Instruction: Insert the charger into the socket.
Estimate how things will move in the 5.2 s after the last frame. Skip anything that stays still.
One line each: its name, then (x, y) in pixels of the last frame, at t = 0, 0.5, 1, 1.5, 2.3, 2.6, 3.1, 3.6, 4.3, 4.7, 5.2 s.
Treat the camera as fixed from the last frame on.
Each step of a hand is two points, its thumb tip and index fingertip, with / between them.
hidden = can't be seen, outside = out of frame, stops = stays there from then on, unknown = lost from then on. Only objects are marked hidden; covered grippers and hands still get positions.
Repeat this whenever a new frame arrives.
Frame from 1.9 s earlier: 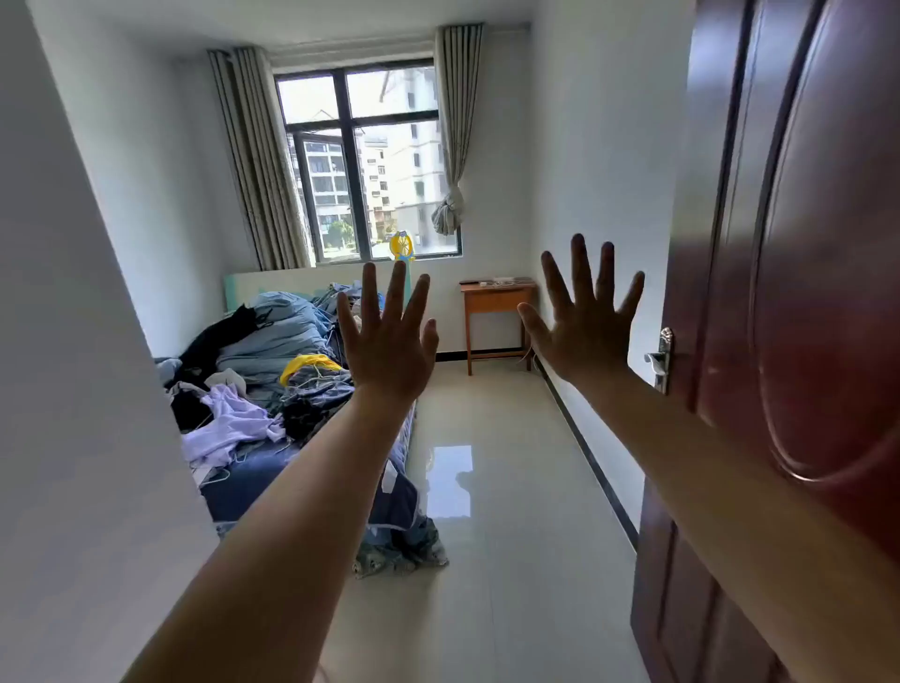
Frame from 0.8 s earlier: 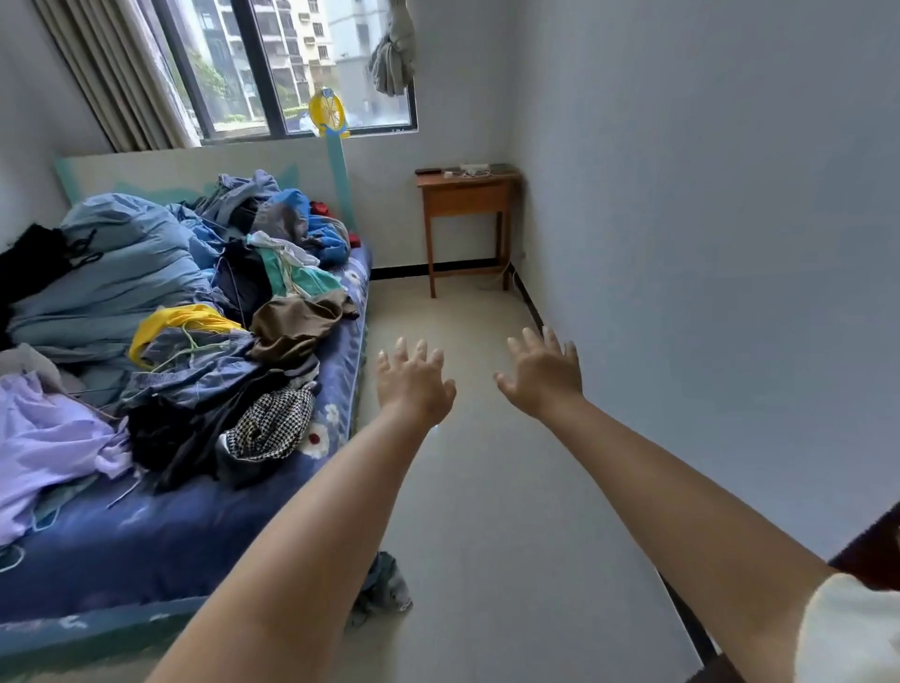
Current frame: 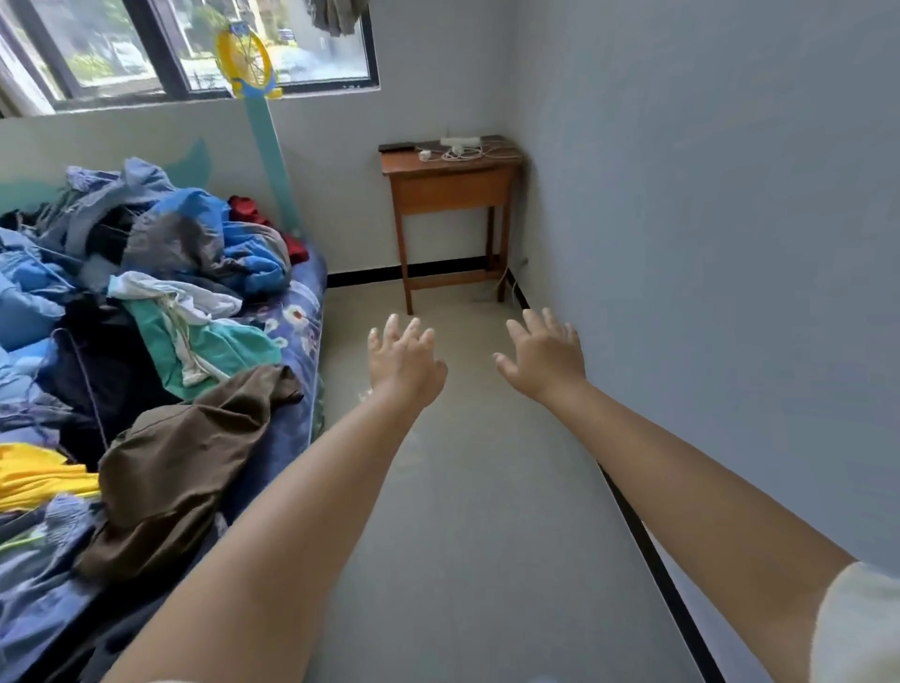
white charger plug: (425, 155) (425, 155) (425, 155) (425, 155) (425, 155) (425, 155) (425, 155) (431, 156) (454, 124) (454, 132) (455, 133)
left hand: (440, 355)/(427, 325) (416, 220)/(412, 209) (380, 170)/(377, 163) (386, 158)/(384, 153) (397, 153)/(398, 151) (411, 157)/(413, 154) (415, 156)/(414, 153) (410, 155)/(409, 152) (411, 155)/(409, 152) (420, 154)/(417, 150) (420, 154)/(417, 151)
right hand: (497, 352)/(511, 319) (458, 222)/(466, 207) (426, 171)/(431, 161) (427, 153)/(433, 146) (423, 149)/(429, 146) (440, 146)/(444, 145) (435, 146)/(441, 147) (426, 160)/(432, 152) (459, 128)/(456, 123) (459, 133)/(453, 132) (459, 132)/(454, 135)

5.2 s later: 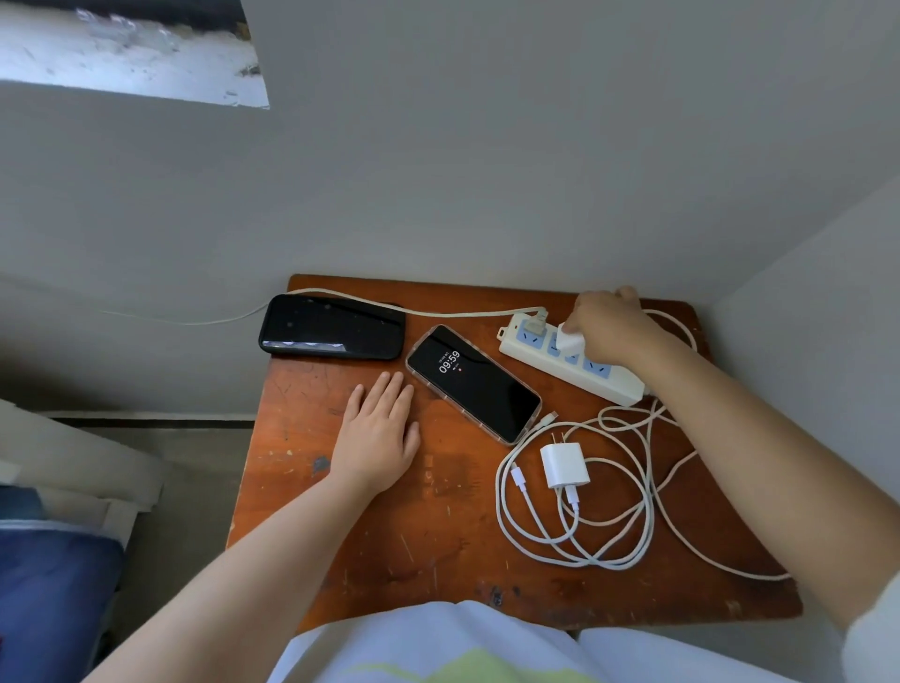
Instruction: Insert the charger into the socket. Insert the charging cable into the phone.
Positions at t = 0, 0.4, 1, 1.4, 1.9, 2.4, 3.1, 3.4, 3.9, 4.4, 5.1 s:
white charger plug: (570, 339) (563, 335) (572, 326) (564, 318) (566, 315) (572, 319) (571, 321) (570, 319) (568, 332) stops
phone in black case: (332, 328) (332, 328) (332, 328) (332, 328) (332, 328) (332, 328) (332, 328) (332, 328) (332, 328) (338, 330) (355, 373)
left hand: (417, 414)/(409, 373) (418, 412)/(410, 372) (419, 413)/(411, 373) (420, 413)/(411, 374) (421, 413)/(414, 374) (419, 412)/(411, 373) (418, 413)/(410, 374) (418, 413)/(410, 374) (385, 406)/(381, 366) (356, 354)/(331, 313) (382, 403)/(331, 349)
right hand: (589, 337)/(560, 323) (584, 323)/(575, 308) (562, 393)/(568, 344) (539, 379)/(552, 346) (539, 362)/(557, 313) (544, 371)/(559, 322) (545, 377)/(561, 320) (545, 382)/(560, 321) (489, 391)/(507, 335) (399, 461)/(407, 410) (410, 455)/(410, 411)

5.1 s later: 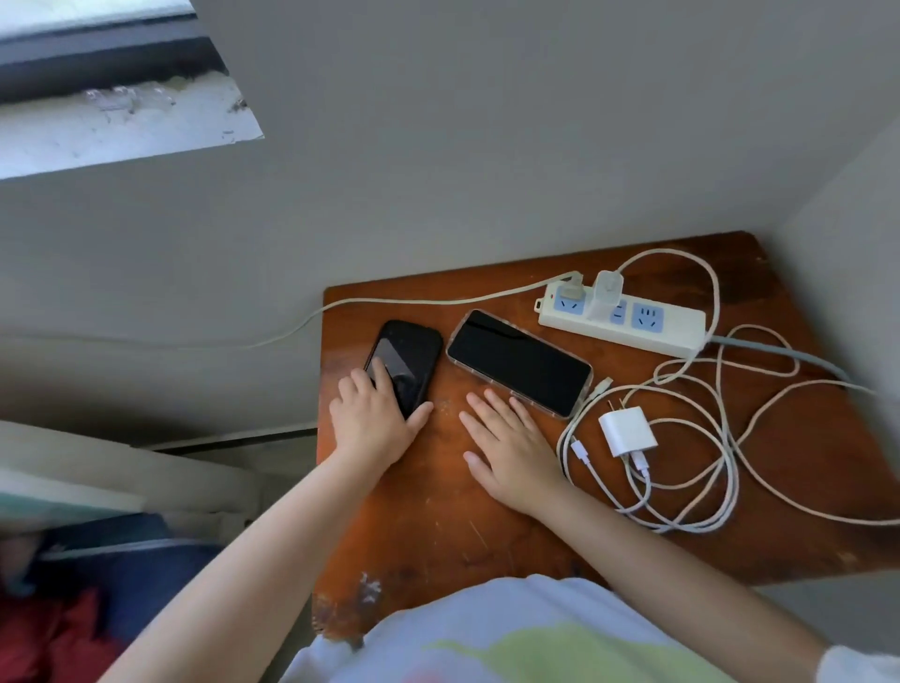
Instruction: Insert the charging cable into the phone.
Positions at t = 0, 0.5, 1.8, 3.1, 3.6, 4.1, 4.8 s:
phone in black case: (398, 373) (424, 434) (428, 436) (434, 440) (420, 462) stops
white charging cable: (600, 389) (600, 389) (624, 400) (512, 479) (519, 478) (509, 476) (507, 476)
left hand: (429, 398)/(372, 354) (439, 448)/(389, 409) (451, 441)/(445, 400) (458, 489)/(473, 394) (460, 506)/(440, 418) (451, 521)/(435, 430) (451, 524)/(432, 434)
right hand: (465, 444)/(458, 402) (593, 452)/(584, 433) (569, 414)/(580, 377) (514, 475)/(515, 470) (522, 471)/(519, 456) (524, 478)/(518, 468) (520, 478)/(518, 476)

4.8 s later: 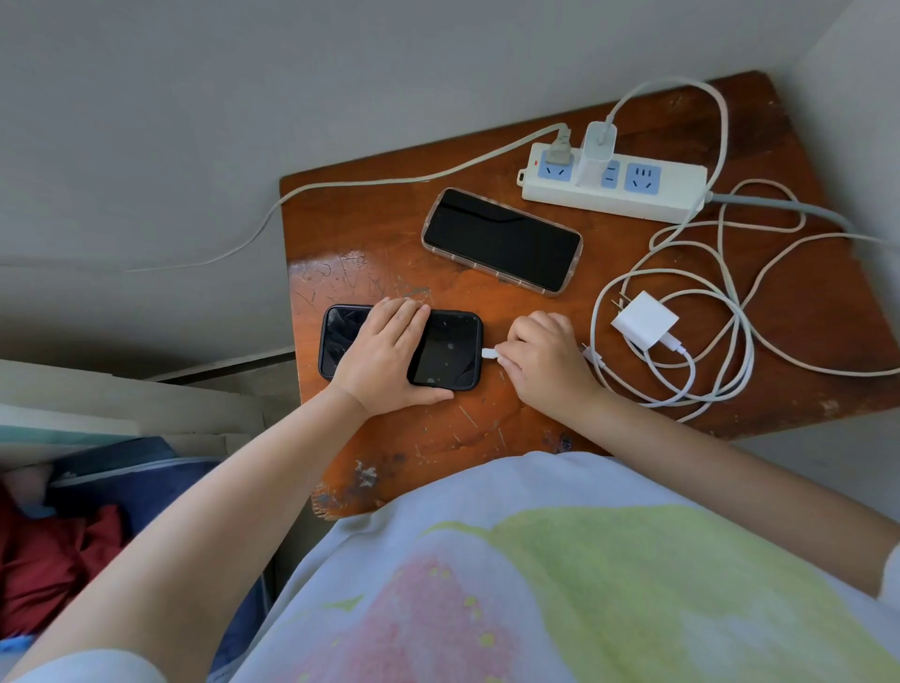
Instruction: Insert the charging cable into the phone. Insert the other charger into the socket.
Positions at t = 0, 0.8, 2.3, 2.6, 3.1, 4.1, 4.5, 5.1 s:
larger white charger plug: (644, 320) (644, 320) (644, 320) (644, 320) (644, 320) (746, 161) (685, 139) (741, 118)
phone in black case: (401, 348) (400, 343) (393, 315) stops
white charging cable: (492, 353) (489, 351) (543, 429) stops
left hand: (440, 409)/(414, 324) (439, 403)/(415, 316) (486, 380)/(486, 328) (484, 382)/(486, 328) (467, 400)/(475, 346) (514, 309)/(480, 267) (514, 308)/(477, 266) (598, 220)/(580, 164)
right hand: (507, 359)/(505, 357) (500, 350)/(505, 358) (551, 345)/(542, 321) (550, 343)/(541, 317) (576, 360)/(564, 340) (750, 192)/(735, 135) (705, 146)/(674, 106) (748, 140)/(728, 81)

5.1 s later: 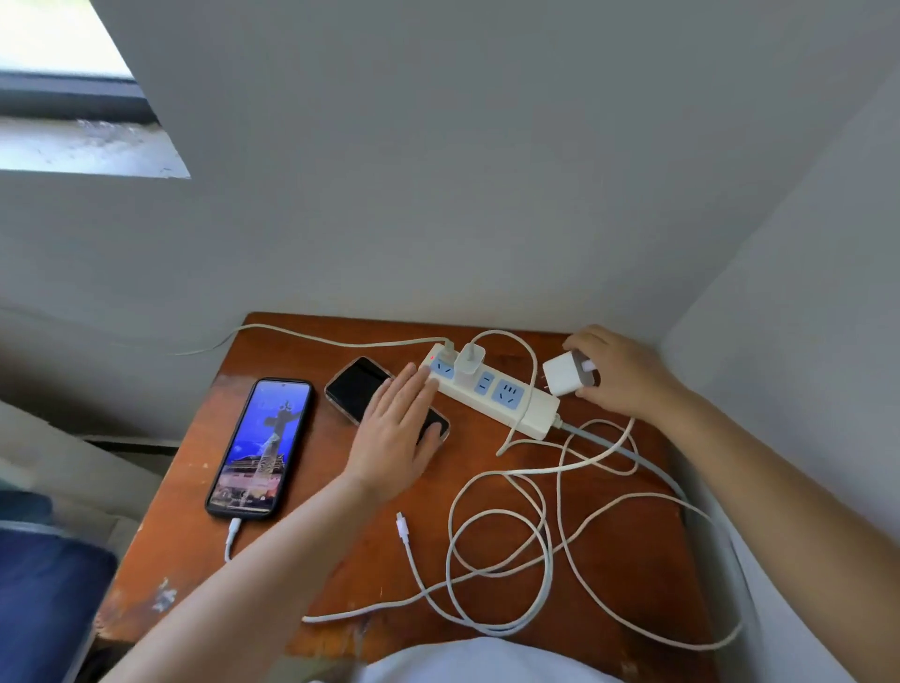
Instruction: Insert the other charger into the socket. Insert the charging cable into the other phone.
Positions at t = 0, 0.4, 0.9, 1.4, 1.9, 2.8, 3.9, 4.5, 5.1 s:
larger white charger plug: (567, 373) (551, 373) (523, 375) (519, 376) (511, 385) (505, 382) (511, 375) (517, 383) (517, 383)
white charging cable: (495, 563) (495, 563) (495, 563) (495, 563) (495, 563) (495, 563) (495, 563) (495, 563) (429, 550)
left hand: (438, 417)/(432, 372) (498, 394)/(501, 376) (451, 412)/(473, 372) (460, 425)/(466, 369) (454, 418)/(463, 367) (458, 418)/(467, 373) (423, 491)/(439, 438) (363, 524)/(368, 474) (355, 517)/(362, 469)
right hand: (574, 390)/(562, 345) (562, 388)/(546, 353) (536, 369)/(512, 357) (535, 373)/(513, 358) (524, 372)/(494, 360) (523, 390)/(487, 363) (519, 408)/(502, 367) (471, 585)/(466, 563) (404, 531)/(412, 522)

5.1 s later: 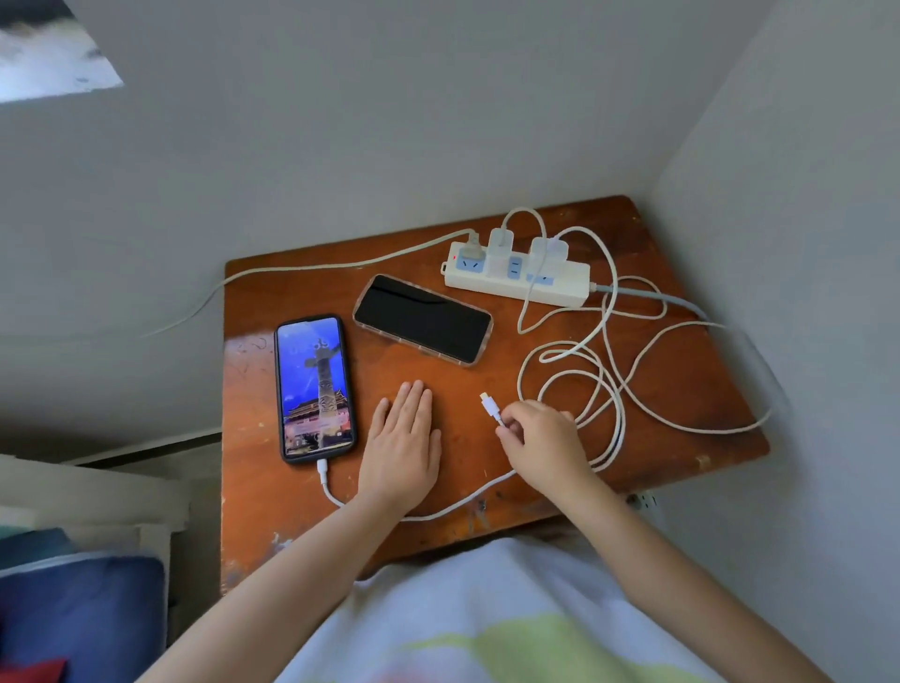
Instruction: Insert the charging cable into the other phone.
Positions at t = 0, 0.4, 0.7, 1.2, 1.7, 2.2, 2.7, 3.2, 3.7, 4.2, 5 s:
phone in clear case: (423, 320) (423, 320) (424, 321) (418, 337) (413, 344) (419, 350) (420, 349) (420, 353) (422, 356) (422, 356) (424, 366)
white charging cable: (513, 427) (508, 359) (512, 354) (509, 368) (504, 380) (502, 384) (505, 391) (508, 389) (506, 392) (508, 391) (504, 405)
left hand: (438, 420)/(426, 378) (438, 380)/(433, 326) (433, 356)/(467, 284) (433, 374)/(467, 304) (431, 382)/(456, 301) (435, 387)/(460, 306) (440, 388)/(465, 308) (440, 391)/(466, 314) (443, 395)/(470, 321) (442, 396)/(468, 320) (446, 404)/(473, 331)
right hand: (494, 415)/(494, 407) (500, 353)/(498, 344) (514, 344)/(506, 342) (513, 359)/(504, 351) (509, 394)/(500, 381) (508, 395)/(500, 384) (508, 400)/(504, 393) (509, 385)/(504, 381) (513, 397)/(514, 394) (512, 395)/(513, 388) (510, 409)/(513, 411)

